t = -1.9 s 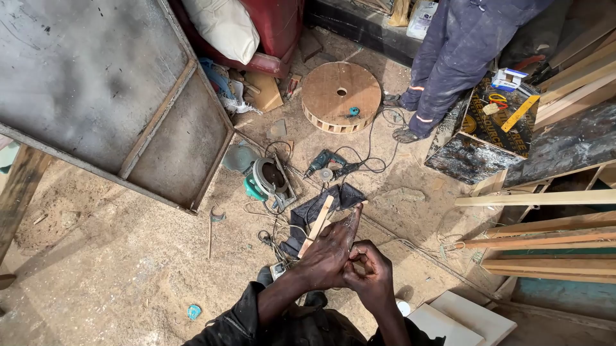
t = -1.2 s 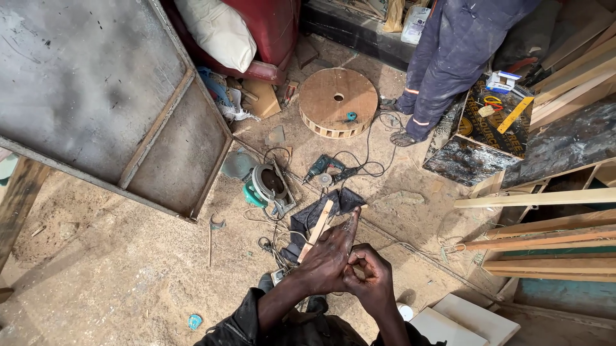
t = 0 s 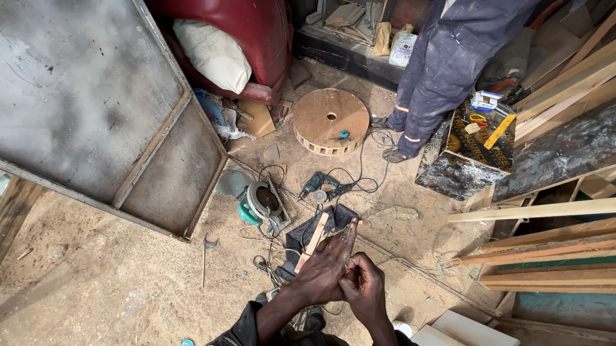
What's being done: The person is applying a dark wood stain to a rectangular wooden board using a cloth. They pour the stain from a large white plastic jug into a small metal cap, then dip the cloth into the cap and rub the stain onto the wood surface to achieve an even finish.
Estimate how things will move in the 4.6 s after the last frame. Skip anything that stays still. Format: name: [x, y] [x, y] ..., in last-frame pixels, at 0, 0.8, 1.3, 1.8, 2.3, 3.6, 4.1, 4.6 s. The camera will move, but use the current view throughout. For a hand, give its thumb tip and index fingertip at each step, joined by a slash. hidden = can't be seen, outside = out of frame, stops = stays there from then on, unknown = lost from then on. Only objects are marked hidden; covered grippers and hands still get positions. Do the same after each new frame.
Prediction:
left hand: [358, 296]/[350, 236] [362, 302]/[353, 227] [360, 303]/[352, 228] [364, 302]/[352, 222] [359, 294]/[355, 256] unknown
right hand: [346, 277]/[350, 277] [356, 275]/[357, 275] [369, 272]/[369, 279] [382, 255]/[377, 268] [343, 260]/[346, 261] unknown

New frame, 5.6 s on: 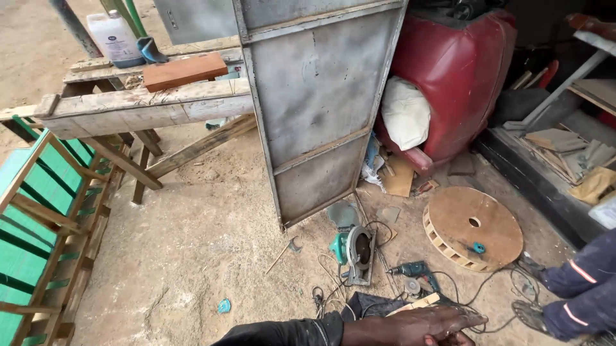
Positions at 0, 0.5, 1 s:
pale wooden panel with cross strip: [414, 308] [404, 315] [397, 320]
left hand: [454, 343]/[482, 319] [345, 187]/[300, 166] [286, 180]/[231, 170]

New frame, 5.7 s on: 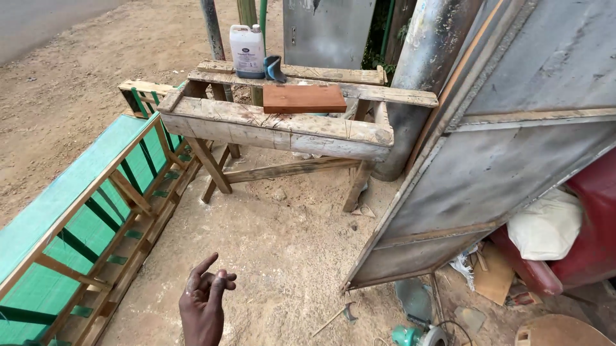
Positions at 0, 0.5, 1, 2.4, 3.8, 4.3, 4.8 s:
reddish-brown rectangular wooden board: [304, 98] [304, 98] [304, 98] [297, 92] [279, 66] stops
stained blue cloth: [274, 69] [274, 69] [274, 69] [274, 69] [254, 80] [255, 89] [275, 106]

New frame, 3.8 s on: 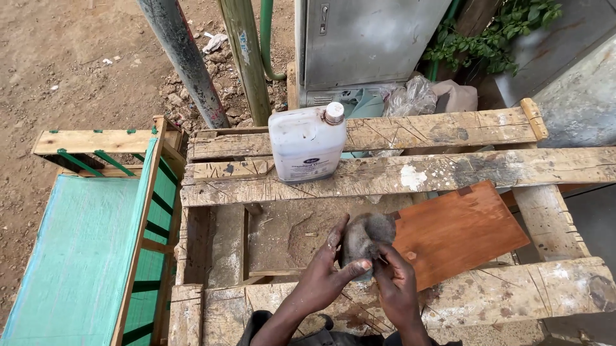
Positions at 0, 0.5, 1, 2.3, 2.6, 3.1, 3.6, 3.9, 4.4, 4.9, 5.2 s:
stained blue cloth: [365, 243] [374, 265] [427, 298] [492, 216] [498, 215] [478, 231] [412, 267] [488, 234] [509, 239] [382, 274] [399, 297]
left hand: [368, 262]/[346, 213] [377, 279]/[376, 253] [341, 125]/[327, 96] [350, 118]/[334, 103] [350, 119]/[334, 103] [350, 119]/[334, 102] [350, 120]/[335, 102] [350, 120]/[335, 103] [348, 119]/[332, 101] [347, 109]/[324, 100] [339, 114]/[343, 99]
right hand: [374, 257]/[367, 239] [368, 272]/[380, 239] [447, 283]/[441, 274] [497, 200]/[481, 227] [501, 200]/[489, 229] [471, 237]/[493, 220] [414, 271]/[416, 262] [483, 244]/[493, 239] [493, 242]/[506, 241] [380, 274]/[386, 261] [400, 293]/[406, 279]

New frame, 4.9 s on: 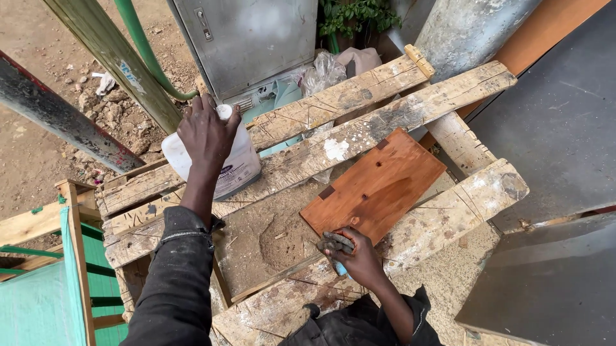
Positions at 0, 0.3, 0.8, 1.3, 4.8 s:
stained blue cloth: [336, 249] [360, 263] [372, 264] [374, 246] hidden
left hand: [237, 108]/[211, 107] [228, 116]/[228, 100] [244, 103]/[223, 100] [231, 123]/[230, 102] unknown
right hand: [325, 251]/[328, 237] [348, 260]/[351, 246] [363, 259]/[369, 243] [379, 239]/[364, 228] unknown

